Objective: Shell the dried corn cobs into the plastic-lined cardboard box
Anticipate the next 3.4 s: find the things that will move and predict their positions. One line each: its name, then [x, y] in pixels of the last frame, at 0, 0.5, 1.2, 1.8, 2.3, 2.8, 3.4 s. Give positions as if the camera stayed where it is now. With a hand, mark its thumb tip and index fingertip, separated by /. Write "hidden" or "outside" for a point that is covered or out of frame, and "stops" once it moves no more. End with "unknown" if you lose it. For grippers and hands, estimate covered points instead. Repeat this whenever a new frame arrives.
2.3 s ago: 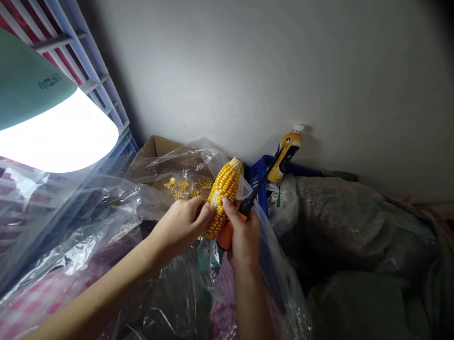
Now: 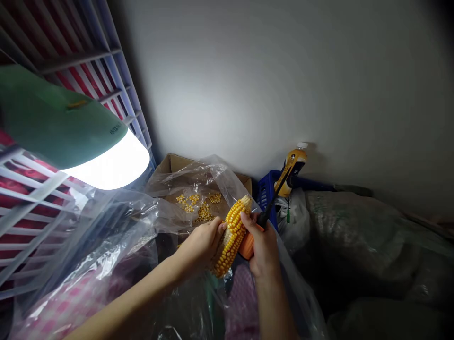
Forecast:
dried yellow corn cob: [231, 236] [240, 232] [250, 230] [260, 232] [251, 230] [245, 232] [252, 233]
orange-handled screwdriver: [262, 219] [274, 218] [285, 217] [295, 220] [286, 217] [278, 216] [285, 220]
left hand: [227, 223]/[226, 235] [176, 182]/[176, 170] [160, 135]/[163, 140] [148, 126]/[145, 117] [183, 178]/[184, 167] unknown
right hand: [244, 213]/[251, 220] [256, 210]/[259, 214] [270, 209]/[273, 216] [278, 211]/[281, 217] [269, 208]/[273, 214] [259, 208]/[266, 214] [266, 212]/[271, 215]

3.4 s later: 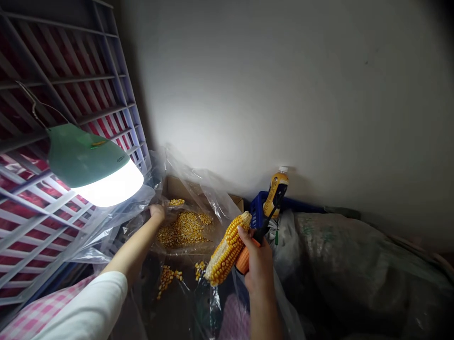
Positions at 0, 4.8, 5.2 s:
dried yellow corn cob: [228, 249] [203, 248] [199, 261]
orange-handled screwdriver: [258, 237] [229, 232] [229, 242]
clear plastic liner bag: [184, 253] hidden [176, 276]
right hand: [239, 228]/[247, 232] [213, 228]/[222, 234] [212, 236]/[219, 239]

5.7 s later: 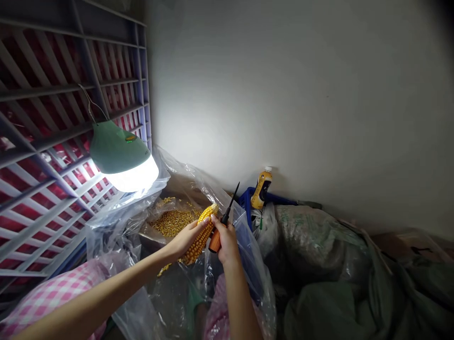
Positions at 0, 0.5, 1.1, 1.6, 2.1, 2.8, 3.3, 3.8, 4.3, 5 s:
dried yellow corn cob: [200, 234] [198, 234] [199, 233] [200, 232] [201, 233] [195, 225] stops
orange-handled screwdriver: [224, 219] [222, 220] [222, 220] [221, 219] [222, 219] [216, 220] [215, 221] stops
left hand: [208, 220]/[214, 223] [202, 213]/[214, 223] [200, 210]/[215, 221] [202, 211]/[215, 223] [202, 211]/[212, 225] [201, 212]/[207, 224] [200, 208]/[207, 220] [198, 216]/[205, 223] [200, 216]/[204, 222] [196, 215]/[201, 222]
right hand: [212, 218]/[216, 220] [211, 216]/[214, 220] [210, 215]/[212, 215] [210, 215]/[212, 212] [212, 214]/[213, 211] [207, 215]/[206, 216] [206, 217]/[205, 218] [204, 218]/[204, 218] stops

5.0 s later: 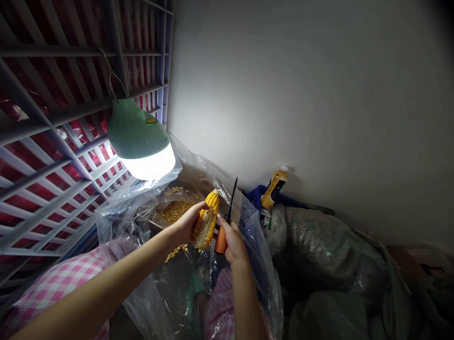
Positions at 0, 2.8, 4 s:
dried yellow corn cob: [206, 221] [196, 203] [192, 203]
orange-handled screwdriver: [227, 218] [212, 244] [211, 243]
left hand: [211, 210]/[215, 217] [196, 193]/[203, 198] [186, 184]/[203, 194]
right hand: [218, 213]/[217, 214] [205, 244]/[204, 250] [208, 243]/[203, 256]

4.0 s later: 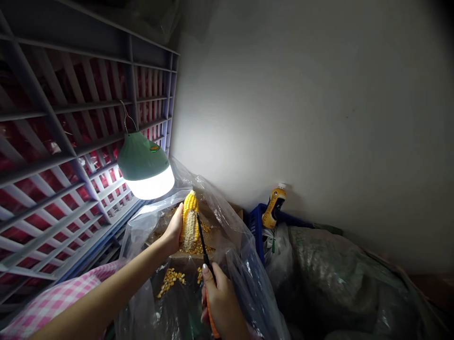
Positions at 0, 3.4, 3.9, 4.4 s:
dried yellow corn cob: [189, 222] [185, 234] [187, 231] [188, 227]
left hand: [185, 203]/[201, 213] [185, 220]/[192, 230] unknown
right hand: [203, 265]/[199, 280] [193, 255]/[191, 264] [203, 257]/[197, 273] [201, 258]/[195, 276]

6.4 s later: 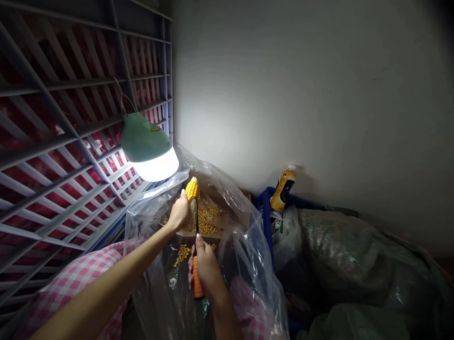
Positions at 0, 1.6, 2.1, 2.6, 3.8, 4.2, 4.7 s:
dried yellow corn cob: [190, 200] [192, 210] [193, 210] [194, 209] [192, 205] [195, 209] [194, 208]
orange-handled screwdriver: [197, 246] [202, 240] [203, 235] [212, 240] [199, 237] [206, 244] [206, 247]
left hand: [184, 190]/[192, 199] [188, 197]/[193, 209] unknown
right hand: [198, 233]/[191, 249] [201, 229]/[196, 244] [202, 227]/[196, 240] [211, 227]/[206, 246] [199, 231]/[193, 244] [206, 230]/[199, 248] [205, 240]/[201, 257]

